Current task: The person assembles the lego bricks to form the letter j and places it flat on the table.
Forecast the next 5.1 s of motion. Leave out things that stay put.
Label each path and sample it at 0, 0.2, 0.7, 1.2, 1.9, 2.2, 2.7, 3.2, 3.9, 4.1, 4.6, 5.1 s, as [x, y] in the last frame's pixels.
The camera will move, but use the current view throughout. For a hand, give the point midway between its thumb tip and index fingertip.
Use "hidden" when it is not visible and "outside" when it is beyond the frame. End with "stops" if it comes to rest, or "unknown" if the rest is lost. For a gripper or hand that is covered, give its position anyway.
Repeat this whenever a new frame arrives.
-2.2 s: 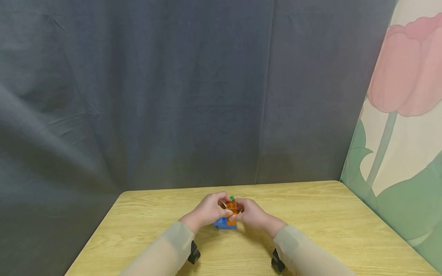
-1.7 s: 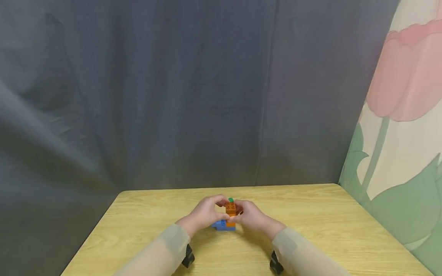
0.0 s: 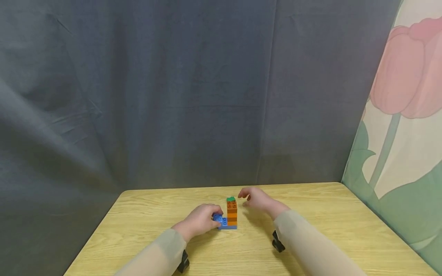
left hand: [228, 221] [227, 221] [230, 223] [225, 220] [226, 222] [227, 224] [230, 230] stops
right hand: [247, 202] [240, 201] [243, 203] [239, 204] [238, 206] [237, 206] [237, 206] [237, 202] [240, 200] [242, 200] stops

